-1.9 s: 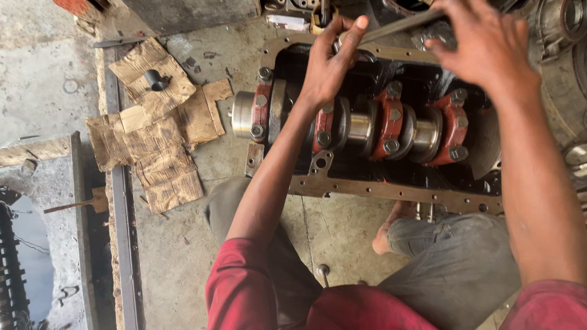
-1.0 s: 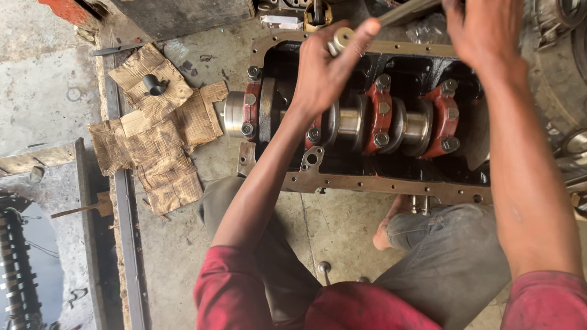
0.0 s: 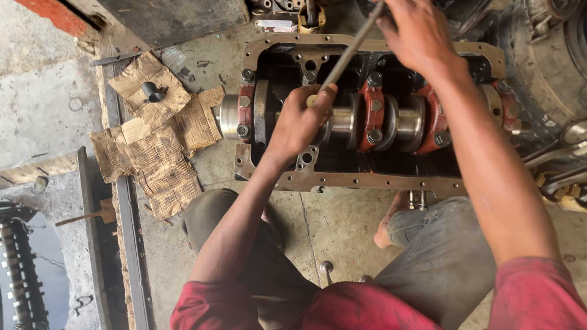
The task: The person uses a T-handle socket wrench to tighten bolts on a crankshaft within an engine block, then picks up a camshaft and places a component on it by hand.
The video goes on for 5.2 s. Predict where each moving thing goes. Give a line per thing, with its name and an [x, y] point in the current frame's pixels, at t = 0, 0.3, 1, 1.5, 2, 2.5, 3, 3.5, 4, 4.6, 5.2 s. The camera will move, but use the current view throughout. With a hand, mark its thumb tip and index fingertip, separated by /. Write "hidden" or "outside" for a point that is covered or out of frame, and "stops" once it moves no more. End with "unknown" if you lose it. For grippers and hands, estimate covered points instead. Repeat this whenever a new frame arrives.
steel T-handle socket wrench: [347, 57] [341, 47] [355, 65] [376, 88] [376, 107] [376, 100] [376, 110] [442, 95] [420, 54] [343, 179] [317, 146]
left hand: [332, 89]/[329, 101] [327, 93]/[328, 104] [314, 84]/[313, 105] [328, 72]/[327, 88] [315, 61]/[320, 81] [308, 55]/[316, 78] [297, 73]/[309, 94] [376, 88]/[384, 101] [396, 85]/[402, 71] [362, 82]/[380, 122] [372, 72]/[381, 118]
right hand: [380, 23]/[380, 2] [365, 21]/outside [408, 48]/[416, 32] [427, 105]/[454, 63] [431, 133]/[465, 77] [429, 142]/[454, 116] [433, 147]/[445, 129] [504, 95]/[508, 96] [447, 42]/[465, 42] [351, 311]/[326, 280] [277, 244]/[264, 183]

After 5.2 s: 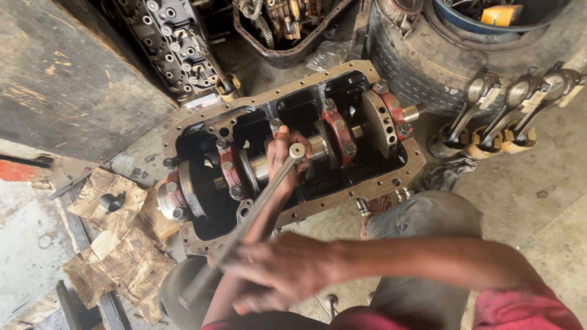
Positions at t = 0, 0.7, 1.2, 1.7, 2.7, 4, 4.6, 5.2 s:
steel T-handle socket wrench: [257, 206] [277, 121] [348, 138] [349, 186] [355, 128] [358, 127] [363, 129] [350, 99]
left hand: [279, 128]/[307, 157] [280, 140]/[299, 149] [315, 136]/[307, 158] [311, 137]/[306, 136] [313, 136]/[317, 148] [317, 132]/[317, 140] [319, 131]/[318, 141] [324, 119]/[321, 134]
right hand: [247, 312]/[221, 258] [230, 100]/[257, 100] [411, 132]/[424, 114] [387, 238]/[408, 196] [409, 130]/[424, 106] [392, 135]/[418, 98] [398, 137]/[436, 85] [391, 76]/[394, 66]

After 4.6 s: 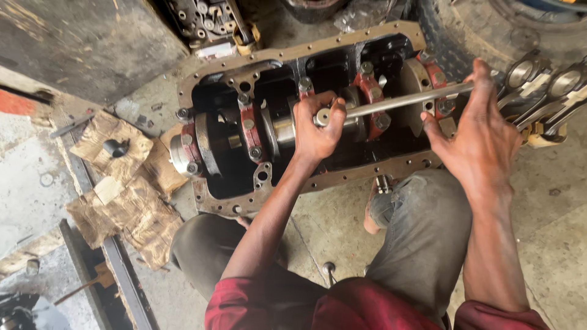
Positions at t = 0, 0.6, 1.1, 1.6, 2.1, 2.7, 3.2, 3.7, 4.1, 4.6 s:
steel T-handle socket wrench: [390, 104] [381, 67] [345, 36] [358, 44] [359, 36] [299, 128] [266, 84] [306, 38] [329, 26] [358, 77]
left hand: [341, 100]/[337, 111] [348, 87]/[341, 104] [304, 62]/[314, 75] [322, 55]/[327, 63] [310, 38]/[317, 59] [297, 41]/[315, 64] [286, 57]/[311, 73] [317, 67]/[309, 56] [310, 70]/[315, 74] [316, 60]/[314, 77]
right hand: [427, 117]/[488, 61] [433, 45]/[440, 33] outside [400, 32]/[402, 17] [408, 30]/[415, 15] [299, 247]/[334, 222] [180, 175]/[217, 170] [255, 14]/[276, 16] outside [405, 107]/[434, 98]

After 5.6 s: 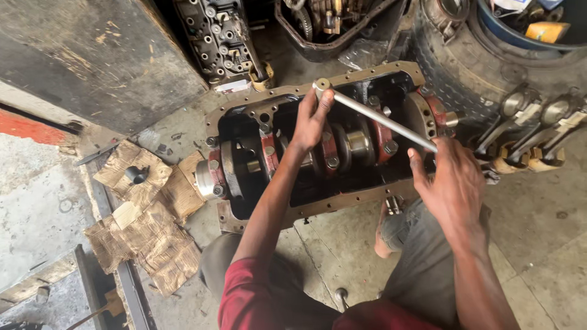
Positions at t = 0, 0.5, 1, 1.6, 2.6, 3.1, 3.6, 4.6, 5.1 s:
steel T-handle socket wrench: [374, 115] [450, 88] [446, 91] [420, 183] [405, 117] [408, 129] [396, 118] [396, 129] [403, 131]
left hand: [330, 95]/[332, 91] [411, 125]/[409, 119] [417, 139]/[413, 126] [408, 138]/[411, 116] [402, 138]/[402, 123] [409, 144]/[406, 112] [365, 110]/[394, 122] [401, 147]/[400, 130] [398, 151]/[402, 133]
right hand: [415, 152]/[433, 146] [518, 57]/[511, 49] [488, 68]/[484, 58] [420, 195]/[425, 164] [424, 165]/[439, 96] [414, 124]/[414, 87] [418, 150]/[451, 164] [411, 136]/[430, 133] [438, 131]/[465, 125]

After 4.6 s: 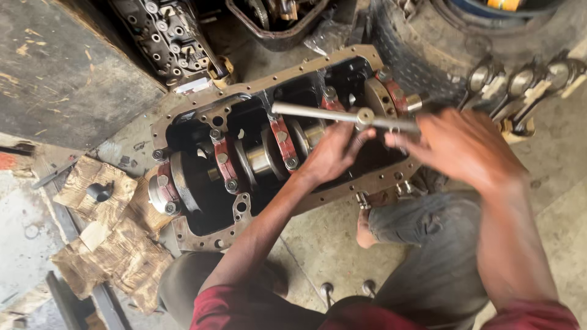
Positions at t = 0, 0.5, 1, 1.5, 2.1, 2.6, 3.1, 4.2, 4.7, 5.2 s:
steel T-handle socket wrench: [358, 117] [366, 118] [357, 116] [372, 117] [366, 118] [432, 130] [426, 170] [414, 87] [400, 79] [400, 84]
left hand: [367, 134]/[365, 115] [364, 139]/[367, 119] [364, 139]/[363, 122] [363, 139]/[366, 117] [373, 136]/[371, 115] [370, 133]/[369, 122] [378, 138]/[372, 104] [369, 149]/[377, 110] [358, 137]/[362, 109] [373, 128]/[361, 104]
right hand: [368, 128]/[390, 121] [399, 117]/[428, 106] [410, 129]/[430, 109] [408, 125]/[429, 104] [432, 141]/[434, 129] [497, 158]/[486, 152] [452, 225]/[459, 235] [466, 49]/[451, 42] [440, 52]/[437, 34] [423, 89]/[452, 51]

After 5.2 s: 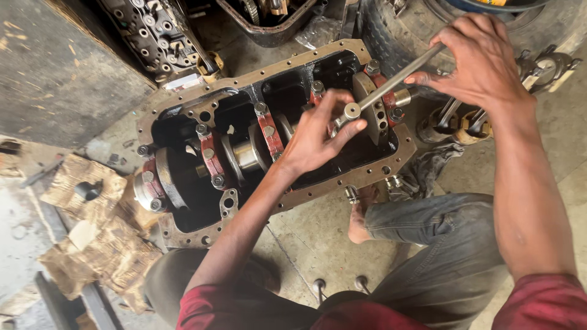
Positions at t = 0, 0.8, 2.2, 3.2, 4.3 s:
steel T-handle socket wrench: [390, 83] [373, 75] [427, 62] [345, 32] [338, 44]
left hand: [363, 128]/[352, 105] [358, 103]/[359, 84] [384, 86]/[360, 106] [310, 26]/[317, 54] [301, 30]/[310, 41]
right hand: [414, 88]/[441, 49] [400, 60]/[396, 41] [386, 107]/[390, 79] [387, 20]/[398, 8] [376, 54]/[394, 43]

